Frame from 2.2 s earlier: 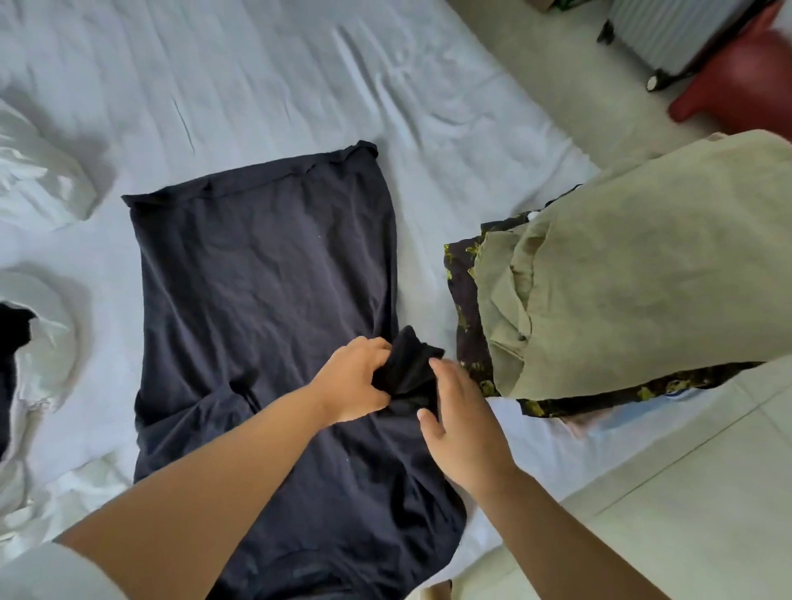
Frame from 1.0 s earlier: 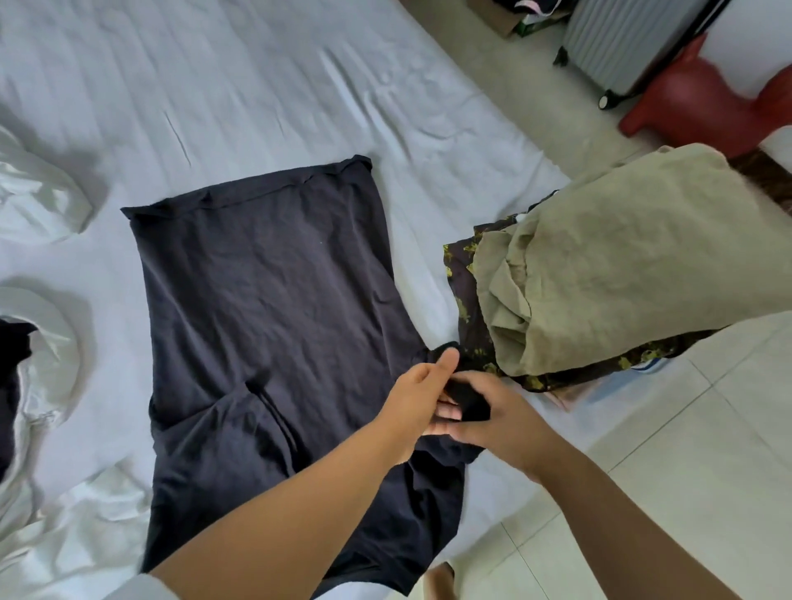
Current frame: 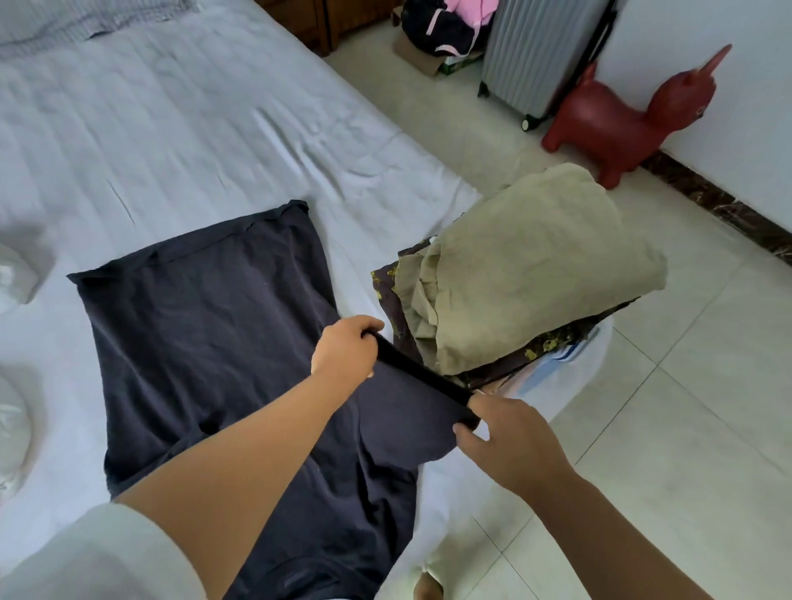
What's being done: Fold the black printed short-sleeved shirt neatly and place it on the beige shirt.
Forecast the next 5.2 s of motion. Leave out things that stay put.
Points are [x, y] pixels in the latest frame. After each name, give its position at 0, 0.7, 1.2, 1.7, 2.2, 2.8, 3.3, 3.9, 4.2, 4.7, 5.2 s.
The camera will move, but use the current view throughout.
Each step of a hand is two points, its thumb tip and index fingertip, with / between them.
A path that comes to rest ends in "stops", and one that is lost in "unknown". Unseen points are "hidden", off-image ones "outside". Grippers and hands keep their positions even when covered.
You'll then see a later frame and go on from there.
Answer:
black printed T-shirt: [247, 384] [258, 414] [253, 413] [255, 405] [249, 403] [195, 356] [218, 305] [243, 314] [249, 317] [231, 321] [235, 323]
left hand: [358, 337]/[382, 321] [282, 363]/[287, 337] [230, 509]/[219, 457] outside/[188, 597] outside/[201, 564] [77, 378]/[89, 380] [128, 262]/[96, 238] [226, 281]/[206, 255] [250, 263]/[222, 242] [352, 333]/[324, 286] [355, 332]/[355, 305]
right hand: [455, 417]/[477, 429] [292, 506]/[264, 469] [339, 488]/[328, 438] [426, 556]/[363, 509] [409, 557]/[369, 515] [305, 294]/[318, 309] [239, 240]/[248, 216] [281, 259]/[299, 231] [292, 263]/[311, 229] [299, 252]/[292, 215] [303, 246]/[278, 220]

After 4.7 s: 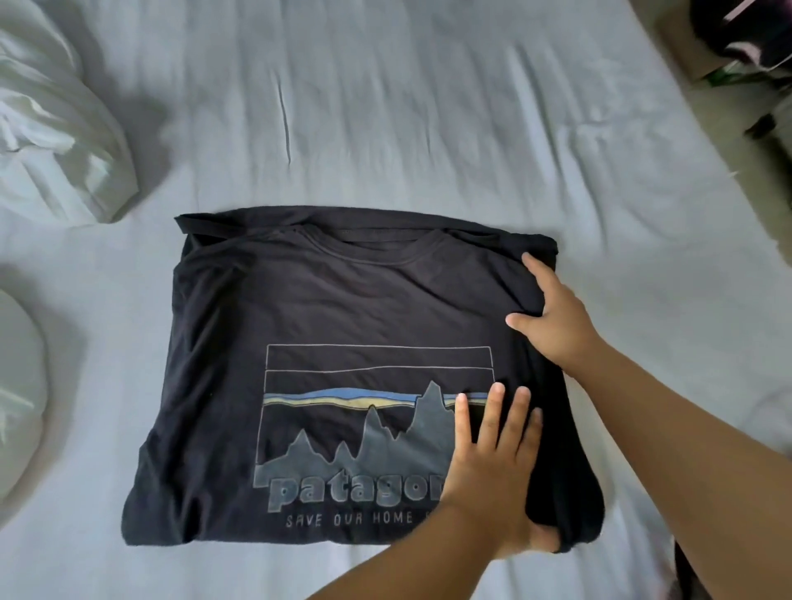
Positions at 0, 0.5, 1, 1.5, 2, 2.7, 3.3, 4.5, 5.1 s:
black printed T-shirt: [365, 377] [361, 382] [246, 395] [130, 433] [198, 391] [196, 499] outside outside outside
left hand: [561, 528]/[535, 405] [560, 517]/[571, 462] [327, 452]/[347, 370] [117, 500]/[129, 436] [192, 405]/[167, 340] [139, 493]/[224, 403] [133, 495]/[145, 428] [37, 549]/[41, 487] outside
right hand: [507, 315]/[524, 252] [525, 315]/[505, 255] [421, 284]/[441, 210] [211, 329]/[211, 260] [319, 396]/[339, 339] [304, 504]/[328, 425] [238, 407]/[269, 373] [326, 318]/[333, 337] [270, 434]/[324, 425]

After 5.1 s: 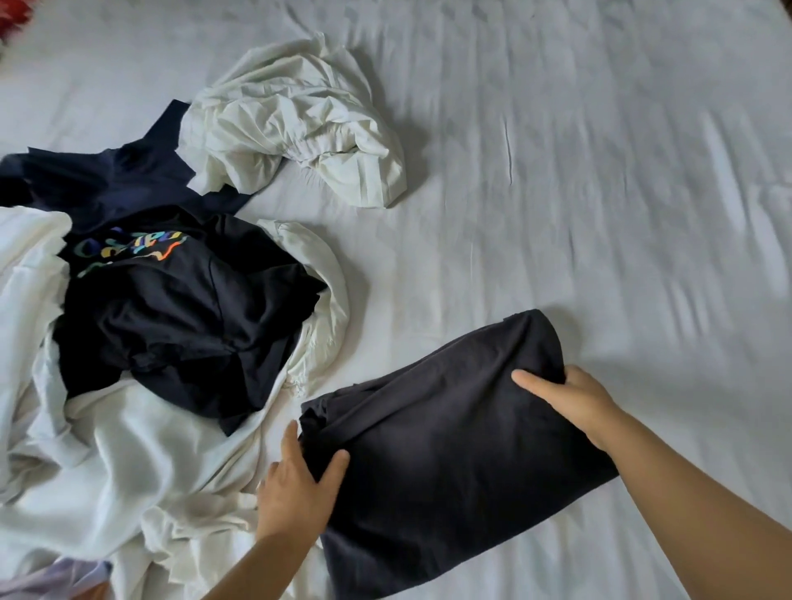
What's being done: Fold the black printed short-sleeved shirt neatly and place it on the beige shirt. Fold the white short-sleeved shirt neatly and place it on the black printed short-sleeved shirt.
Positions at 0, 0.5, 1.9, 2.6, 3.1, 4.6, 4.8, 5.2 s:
black printed T-shirt: [445, 452] [520, 500] outside outside stops
white short-sleeved shirt: [204, 538] [204, 538] [204, 538] [204, 538] [204, 538] outside hidden outside
left hand: [341, 451]/[289, 417] [401, 465]/[414, 442] outside outside outside unknown
right hand: [510, 372]/[530, 382] [611, 413]/[629, 425] outside outside outside unknown

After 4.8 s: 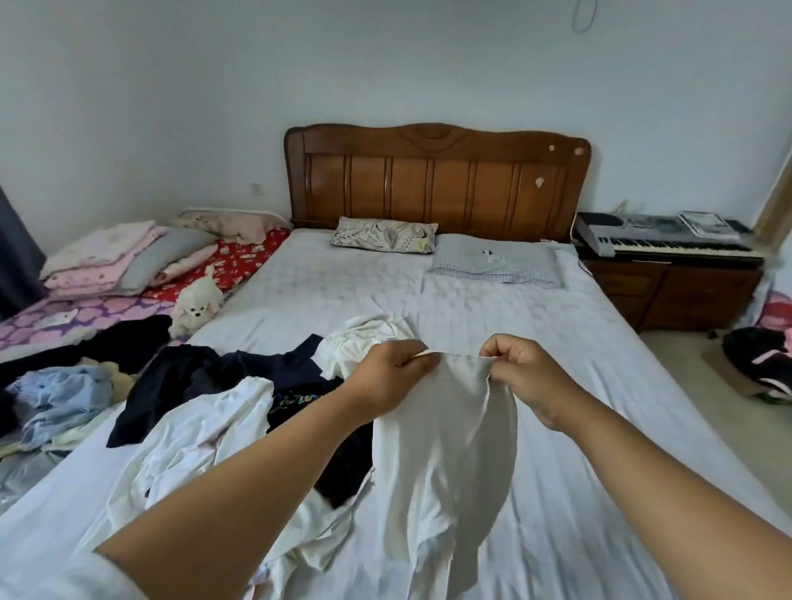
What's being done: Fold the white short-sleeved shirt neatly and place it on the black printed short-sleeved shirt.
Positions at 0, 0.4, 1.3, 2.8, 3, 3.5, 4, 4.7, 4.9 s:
white short-sleeved shirt: [443, 464] [426, 477] [414, 463] [484, 450] [492, 427] [508, 409] [499, 405] [531, 338] [521, 380]
left hand: [434, 356]/[417, 380] [421, 444]/[406, 425] [312, 384]/[315, 356] [412, 376]/[409, 381] [417, 375]/[404, 376] [411, 362]/[412, 369] [413, 360]/[417, 358] [437, 311]/[457, 303] [421, 367]/[442, 360]
right hand: [483, 370]/[475, 371] [460, 376]/[466, 386] [540, 450]/[543, 449] [610, 400]/[633, 415] [609, 400]/[621, 394] [638, 403]/[634, 406] [623, 399]/[618, 388] [634, 342]/[636, 337] [625, 414]/[622, 410]

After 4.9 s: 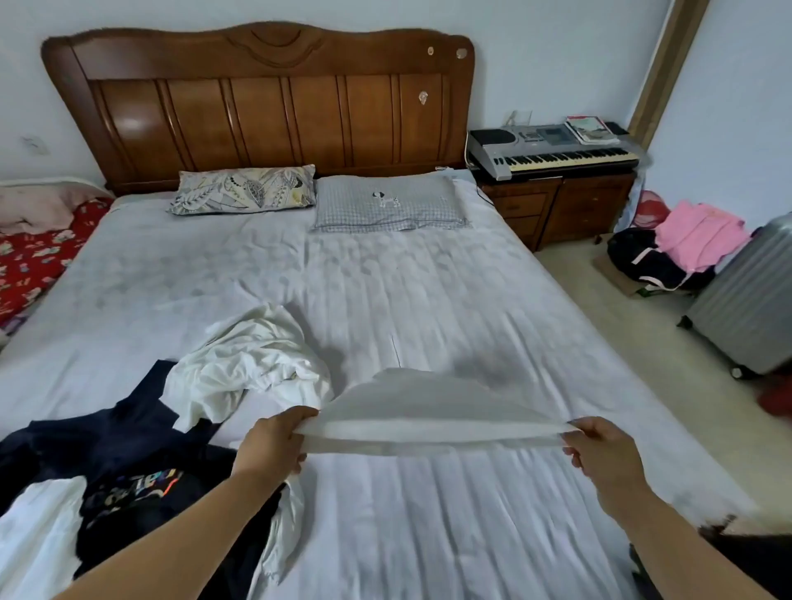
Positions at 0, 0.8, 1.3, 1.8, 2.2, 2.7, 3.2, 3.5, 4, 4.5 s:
white short-sleeved shirt: [433, 414] outside outside outside outside outside outside outside outside outside
left hand: [285, 438]/[317, 416] outside outside [368, 541]/[357, 526] outside/[416, 593] outside outside/[378, 567] [378, 559]/[357, 524] outside outside
right hand: [567, 438]/[564, 434] outside outside/[491, 597] [500, 578]/[509, 541] [486, 581]/[508, 561] outside outside/[486, 588] [486, 582]/[484, 558] outside outside

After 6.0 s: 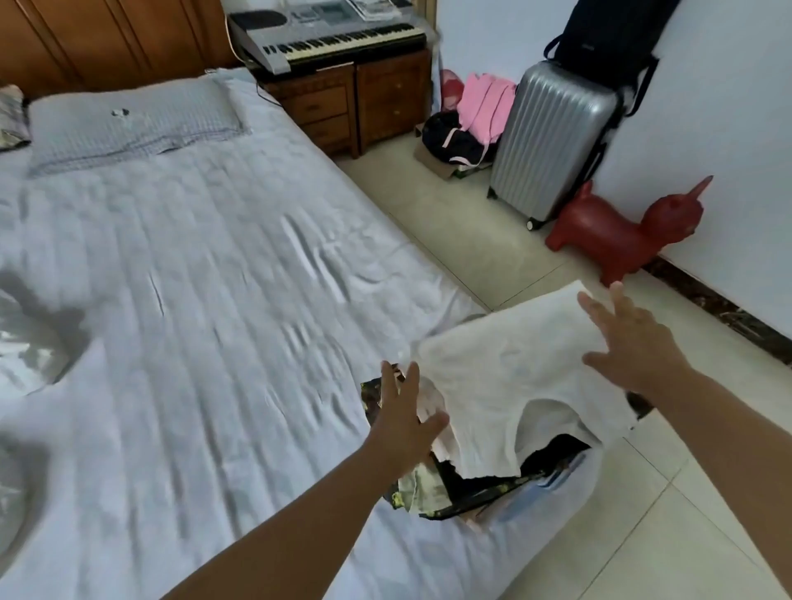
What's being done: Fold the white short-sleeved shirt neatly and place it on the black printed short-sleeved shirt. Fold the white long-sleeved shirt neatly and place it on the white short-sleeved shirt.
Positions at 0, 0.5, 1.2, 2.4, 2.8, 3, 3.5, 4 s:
white short-sleeved shirt: [520, 377] [503, 384] stops
left hand: [447, 411]/[416, 355] [290, 442]/[297, 434] outside outside outside outside outside unknown
right hand: [580, 354]/[582, 290] [361, 406]/[366, 420] outside outside outside outside outside unknown

